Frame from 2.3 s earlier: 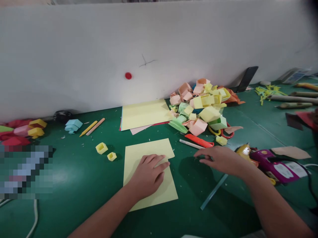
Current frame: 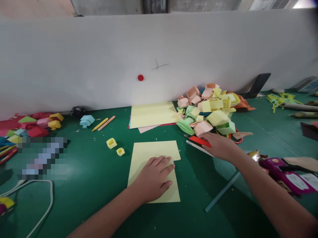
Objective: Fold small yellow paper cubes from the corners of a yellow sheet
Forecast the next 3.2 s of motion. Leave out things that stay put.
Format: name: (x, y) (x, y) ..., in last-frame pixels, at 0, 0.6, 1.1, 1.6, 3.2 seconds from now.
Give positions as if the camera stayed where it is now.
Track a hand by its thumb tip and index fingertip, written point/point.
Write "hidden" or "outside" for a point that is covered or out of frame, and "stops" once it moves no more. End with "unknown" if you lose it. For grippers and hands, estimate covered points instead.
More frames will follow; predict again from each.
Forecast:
red utility knife: (199, 141) (194, 140) (187, 144) stops
left hand: (171, 181)/(176, 167) (170, 182)/(177, 164) (174, 185)/(178, 165) stops
right hand: (204, 145)/(199, 138) (195, 145)/(190, 138) (189, 149)/(184, 142) (187, 149)/(182, 143) (187, 150)/(182, 146)

